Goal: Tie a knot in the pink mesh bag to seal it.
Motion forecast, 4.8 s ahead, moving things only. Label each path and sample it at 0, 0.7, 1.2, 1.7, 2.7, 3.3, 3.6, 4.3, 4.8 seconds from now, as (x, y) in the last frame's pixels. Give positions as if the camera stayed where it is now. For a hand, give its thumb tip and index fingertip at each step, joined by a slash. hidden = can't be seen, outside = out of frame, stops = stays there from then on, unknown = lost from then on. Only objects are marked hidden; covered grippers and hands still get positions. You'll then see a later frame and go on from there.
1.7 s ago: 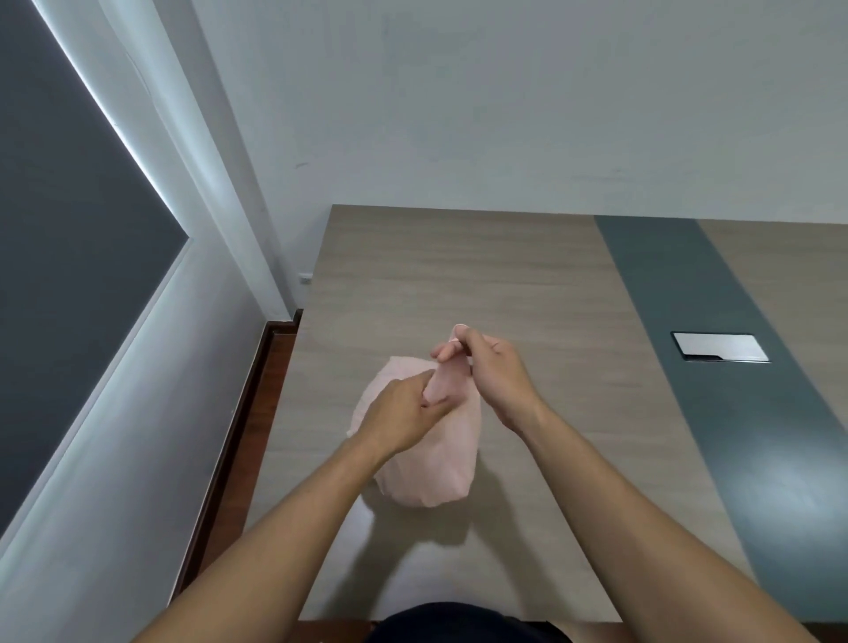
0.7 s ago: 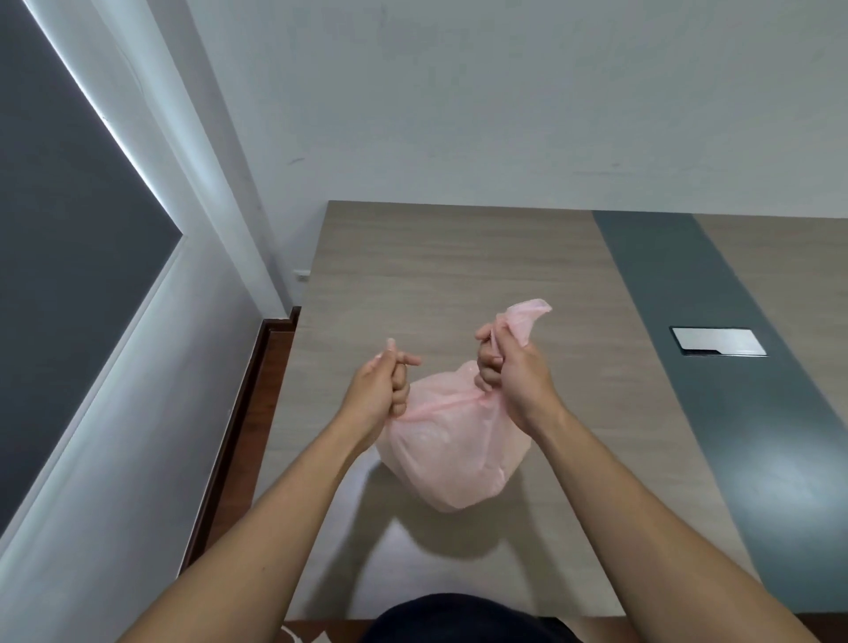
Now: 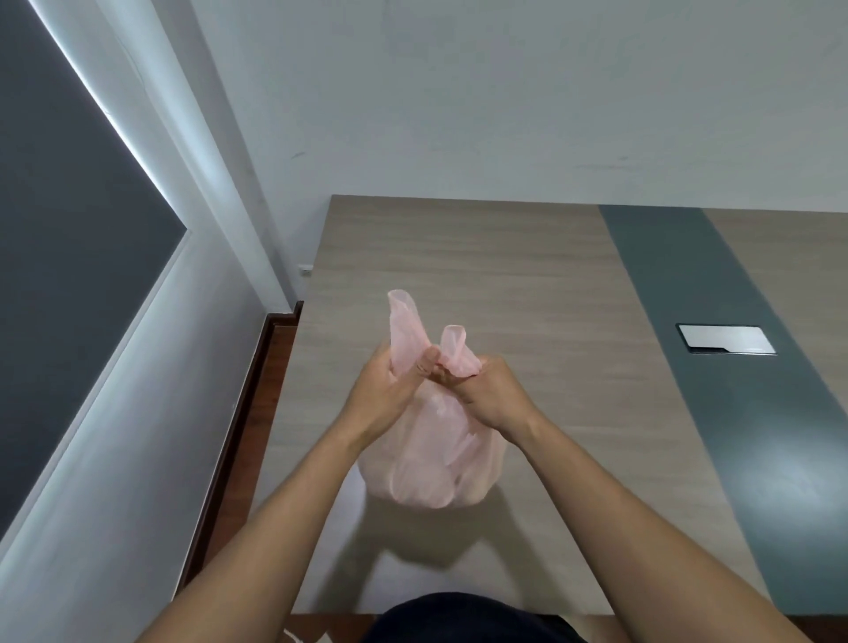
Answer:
pink plastic bag: (432, 444) (436, 452) (441, 461) (433, 461) (427, 480) (436, 482) (428, 477) (443, 467) (446, 499)
left hand: (431, 344)/(433, 346) (389, 327)/(407, 357) (446, 353)/(455, 359) (431, 352)/(441, 378) (430, 361)/(425, 389) (413, 368)/(421, 389) (418, 362)/(423, 390) (391, 351)/(421, 403) (467, 390)/(464, 402)
right hand: (425, 367)/(434, 383) (480, 356)/(472, 361) (443, 378)/(430, 378) (462, 347)/(448, 395) (444, 410)/(445, 434) (438, 407)/(436, 415) (438, 425)/(429, 434) (498, 372)/(486, 391) (476, 382)/(457, 405)

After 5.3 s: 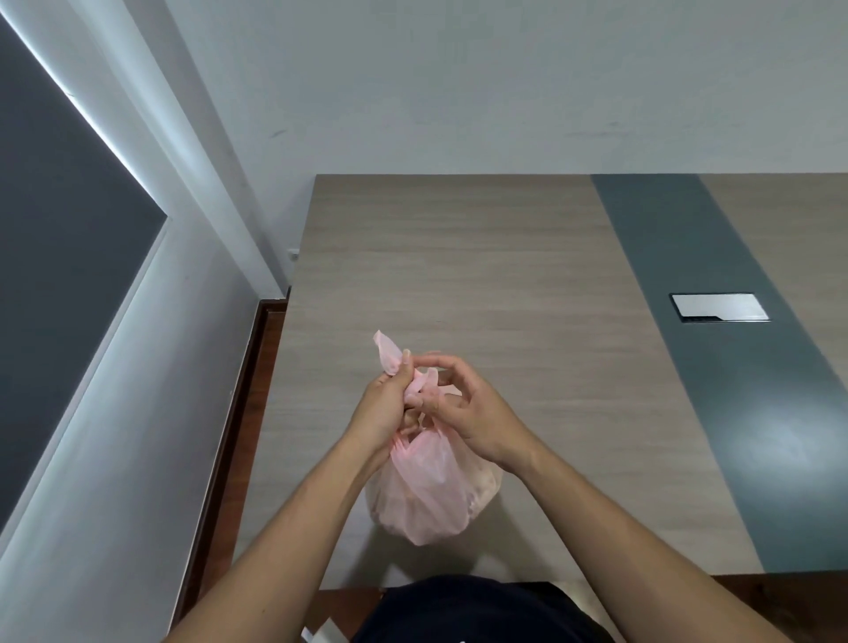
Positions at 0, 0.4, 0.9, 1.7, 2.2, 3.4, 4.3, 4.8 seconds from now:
pink plastic bag: (431, 480) (436, 465) (433, 450) (426, 468) (428, 472) (415, 442) (422, 446) (406, 422)
left hand: (407, 352)/(435, 376) (413, 360)/(433, 357) (413, 387)/(426, 384) (413, 377)/(422, 401) (415, 391)/(425, 406) (376, 382)/(382, 400) (351, 388)/(361, 383) (355, 373)/(374, 383)
right hand: (416, 392)/(418, 369) (454, 354)/(456, 364) (433, 388)/(444, 383) (433, 414)/(434, 424) (415, 402)/(422, 390) (443, 369)/(430, 400) (457, 358)/(444, 389) (445, 367)/(442, 400)

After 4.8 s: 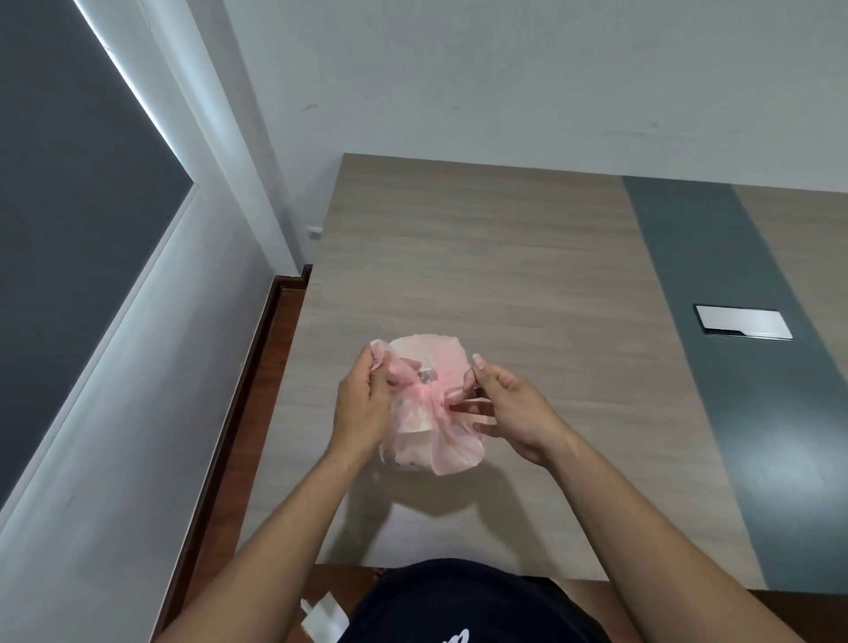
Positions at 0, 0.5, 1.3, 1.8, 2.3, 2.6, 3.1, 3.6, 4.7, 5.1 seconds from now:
pink plastic bag: (431, 408) (424, 422) (447, 419) (447, 411) (439, 451) (439, 431) (433, 465) (425, 430) (422, 452) (420, 473)
left hand: (382, 355)/(400, 367) (443, 399)/(448, 394) (424, 381)/(427, 367) (438, 385)/(431, 354) (435, 399)/(416, 402) (444, 398)/(429, 403) (429, 378)/(422, 386) (418, 389)/(412, 397) (431, 446)/(416, 415) (415, 484)/(416, 467)
right hand: (475, 357)/(469, 390) (468, 344)/(432, 361) (448, 377)/(446, 382) (460, 388)/(439, 388) (445, 376)/(441, 410) (440, 388)/(460, 390) (434, 389)/(436, 416) (425, 401)/(441, 395) (464, 424)/(462, 435) (454, 451)/(453, 466)

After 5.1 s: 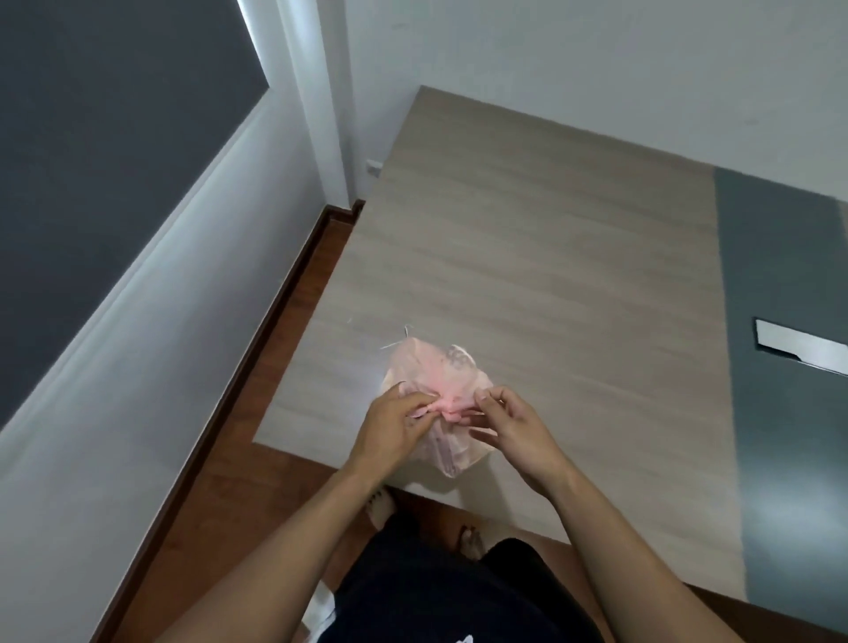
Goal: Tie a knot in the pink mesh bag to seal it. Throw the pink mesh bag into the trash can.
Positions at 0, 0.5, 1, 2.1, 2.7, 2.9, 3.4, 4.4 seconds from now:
pink plastic bag: (440, 404) (397, 484) (315, 624) outside outside outside outside outside
left hand: (432, 414)/(436, 400) (408, 524)/(407, 509) outside outside outside outside outside outside
right hand: (479, 390)/(474, 405) (421, 529)/(421, 515) outside outside outside outside outside outside

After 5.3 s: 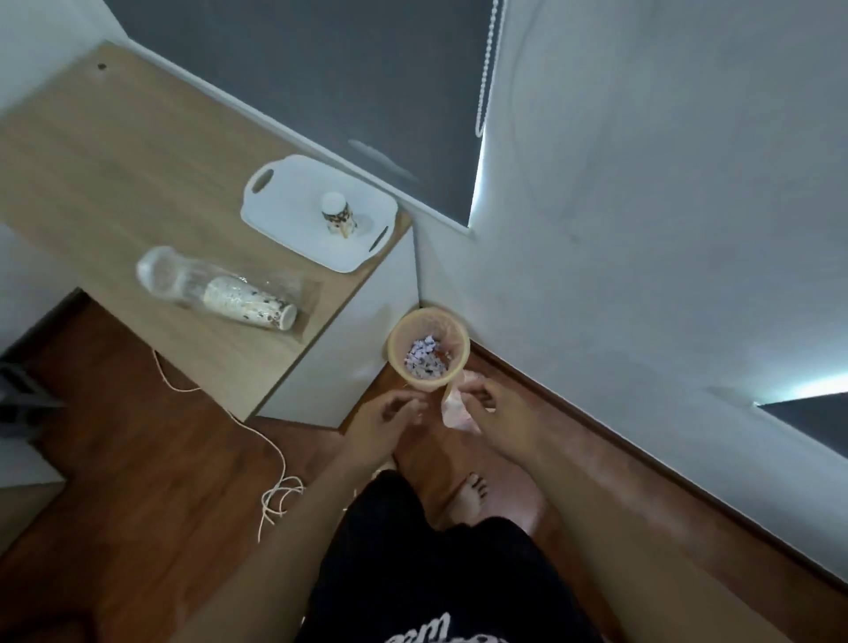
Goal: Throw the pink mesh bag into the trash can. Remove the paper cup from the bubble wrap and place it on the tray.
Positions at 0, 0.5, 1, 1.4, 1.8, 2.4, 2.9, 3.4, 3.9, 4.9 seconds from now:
clear plastic cup sleeve: (223, 290) (223, 290) (223, 290) (223, 290) (230, 295) (234, 274) (195, 253) (195, 262) (176, 254) (198, 183)
short stack of patterned paper cups: hidden hidden hidden hidden hidden hidden hidden hidden (143, 222) (147, 144)
tall stack of patterned paper cups: (257, 306) (257, 306) (257, 306) (257, 306) (253, 307) (216, 303) (172, 256) (172, 252) (166, 246) (164, 212)
left hand: (416, 404)/(423, 402) (317, 422)/(327, 415) (175, 390)/(192, 385) (179, 348)/(191, 352) (202, 296)/(215, 315) (207, 282)/(199, 281) (119, 259)/(160, 226) (113, 251)/(158, 216) (116, 243)/(152, 222) (144, 159)/(152, 189)
right hand: (468, 401)/(462, 398) (372, 393)/(365, 389) (253, 350)/(253, 345) (248, 315)/(255, 306) (246, 305)/(264, 291) (211, 287)/(213, 285) (187, 202)/(189, 218) (172, 243)/(187, 242) (138, 238)/(129, 234) (158, 142)/(177, 157)

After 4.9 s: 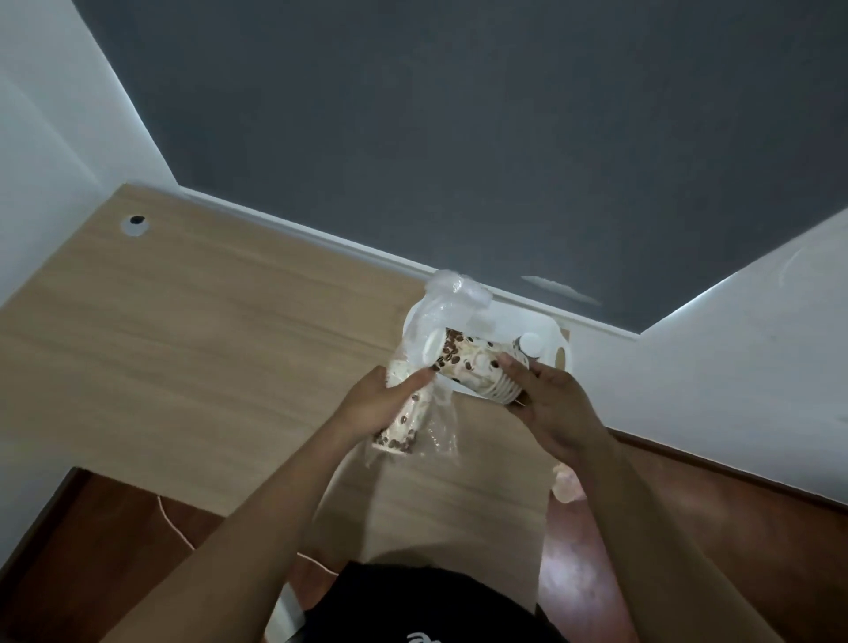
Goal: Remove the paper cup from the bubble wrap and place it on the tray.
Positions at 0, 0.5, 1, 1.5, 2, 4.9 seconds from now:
clear plastic cup sleeve: (424, 365) (441, 343) (483, 337) (472, 337) (472, 353) (473, 400)
short stack of patterned paper cups: (474, 365) (477, 366) (551, 345) (549, 334) (536, 342) (536, 342)
tall stack of patterned paper cups: (403, 411) (428, 405) (454, 391) (440, 392) (440, 388) (492, 387)
left hand: (431, 371)/(415, 395) (448, 354)/(437, 373) (493, 351)/(474, 346) (477, 352)/(462, 346) (473, 398)/(439, 363) (442, 390)/(443, 377)
right hand: (502, 363)/(488, 365) (492, 382)/(488, 355) (526, 349)/(537, 347) (528, 333)/(554, 326) (572, 309)/(572, 312) (521, 380)/(516, 375)

